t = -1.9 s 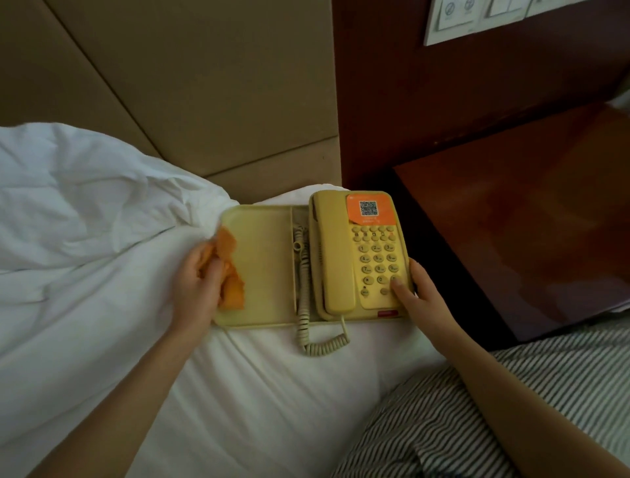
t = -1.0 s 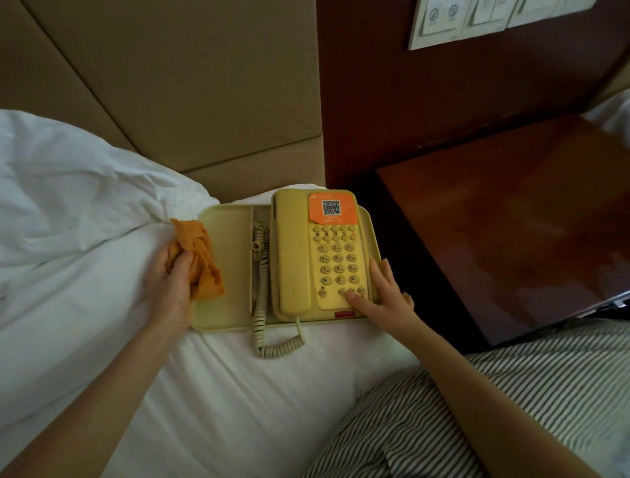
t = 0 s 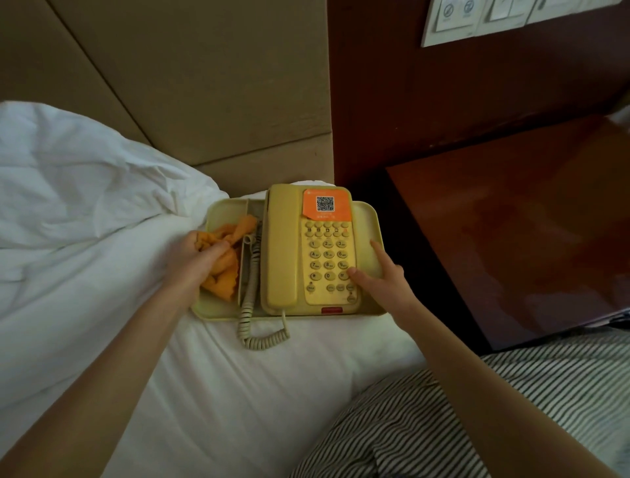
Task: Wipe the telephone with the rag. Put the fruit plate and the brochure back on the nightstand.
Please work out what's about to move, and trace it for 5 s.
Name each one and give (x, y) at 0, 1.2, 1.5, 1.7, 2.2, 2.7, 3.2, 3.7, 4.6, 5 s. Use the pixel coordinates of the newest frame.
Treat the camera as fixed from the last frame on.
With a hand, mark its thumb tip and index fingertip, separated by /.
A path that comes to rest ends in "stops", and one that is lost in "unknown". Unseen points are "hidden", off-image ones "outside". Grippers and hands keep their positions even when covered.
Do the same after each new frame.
yellow corded telephone: (310, 248) (390, 210) (429, 194) (448, 184) (480, 174) (485, 175) (486, 174) (497, 164) (527, 184) (527, 184)
cream rectangular tray: (287, 260) (373, 224) (411, 204) (431, 194) (462, 186) (466, 188) (466, 187) (484, 178) outside outside
orange rag: (222, 258) (305, 225) (344, 202) (362, 197) (400, 190) (414, 194) (422, 194) (434, 183) outside outside
left hand: (226, 238)/(219, 242) (301, 205)/(299, 209) (337, 183)/(337, 185) (352, 177)/(354, 178) (391, 170)/(394, 172) (402, 178)/(405, 179) (410, 177)/(406, 181) (427, 163)/(416, 172) outside outside
right hand: (347, 267)/(372, 238) (428, 219)/(467, 179) (469, 198)/(507, 168) (489, 185)/(526, 153) (517, 166)/(544, 143) (524, 166)/(546, 148) (517, 165)/(543, 152) (517, 176)/(547, 159) outside outside

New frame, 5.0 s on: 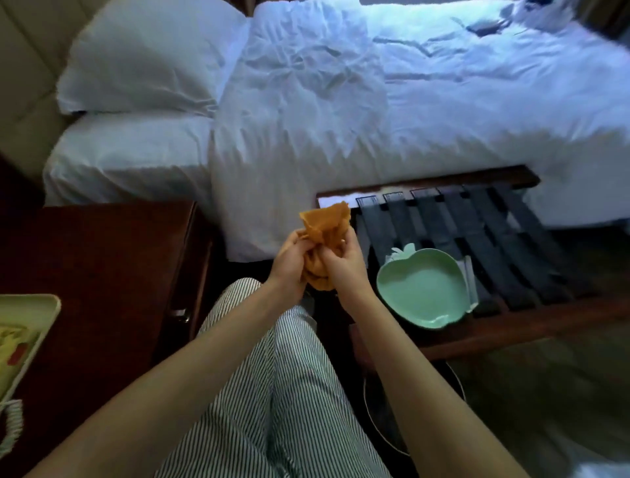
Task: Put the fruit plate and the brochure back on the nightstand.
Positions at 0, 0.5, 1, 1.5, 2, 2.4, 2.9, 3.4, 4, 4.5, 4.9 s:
orange rag: (323, 242) (407, 243) (424, 228) (424, 228) (424, 228) (424, 228) (424, 228) (424, 228) (424, 228) hidden hidden
green apple-shaped fruit plate: (423, 287) (423, 287) (416, 287) (412, 288) (375, 273) (377, 281) (377, 275) (327, 254) (188, 240) (64, 245) (29, 235)
brochure in acrylic stand: (470, 284) (470, 284) (470, 284) (469, 271) (440, 284) (440, 286) (446, 292) (383, 251) (248, 222) (133, 215) (100, 212)
left hand: (316, 239)/(323, 235) (405, 235)/(408, 237) (388, 255)/(371, 248) (377, 289)/(385, 286) (342, 269)/(351, 261) (342, 277)/(353, 272) (339, 272)/(352, 265) (289, 260)/(298, 254) (136, 262)/(144, 256) (5, 270)/(8, 267) outside
right hand: (317, 249)/(320, 231) (419, 247)/(412, 242) (438, 269)/(443, 248) (443, 272)/(447, 258) (417, 278)/(424, 261) (416, 275)/(431, 257) (426, 259)/(441, 265) (393, 238)/(394, 248) (265, 209)/(266, 219) (153, 206)/(149, 211) (119, 204)/(113, 206)

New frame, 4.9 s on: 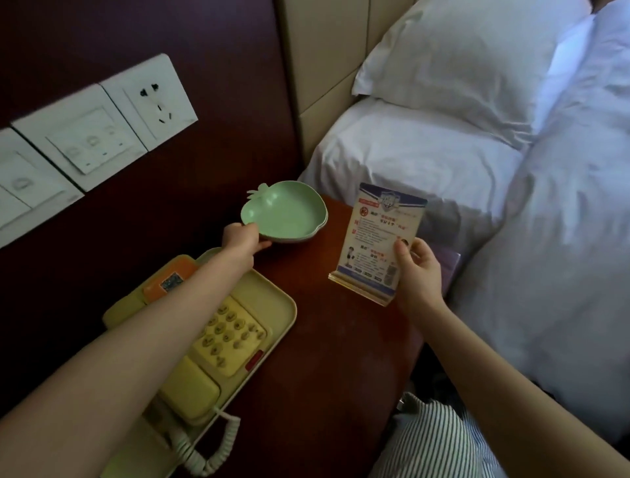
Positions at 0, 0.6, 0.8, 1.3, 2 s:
brochure in acrylic stand: (379, 243) (360, 240) (344, 236) (318, 236) (317, 238)
left hand: (253, 231)/(252, 224) (263, 227)/(249, 212) (316, 243)/(305, 224) (300, 245)/(297, 239) (291, 257)/(274, 250)
right hand: (398, 240)/(392, 240) (380, 239)/(371, 236) (363, 235)/(355, 232) (334, 235)/(332, 222) (351, 284)/(375, 245)

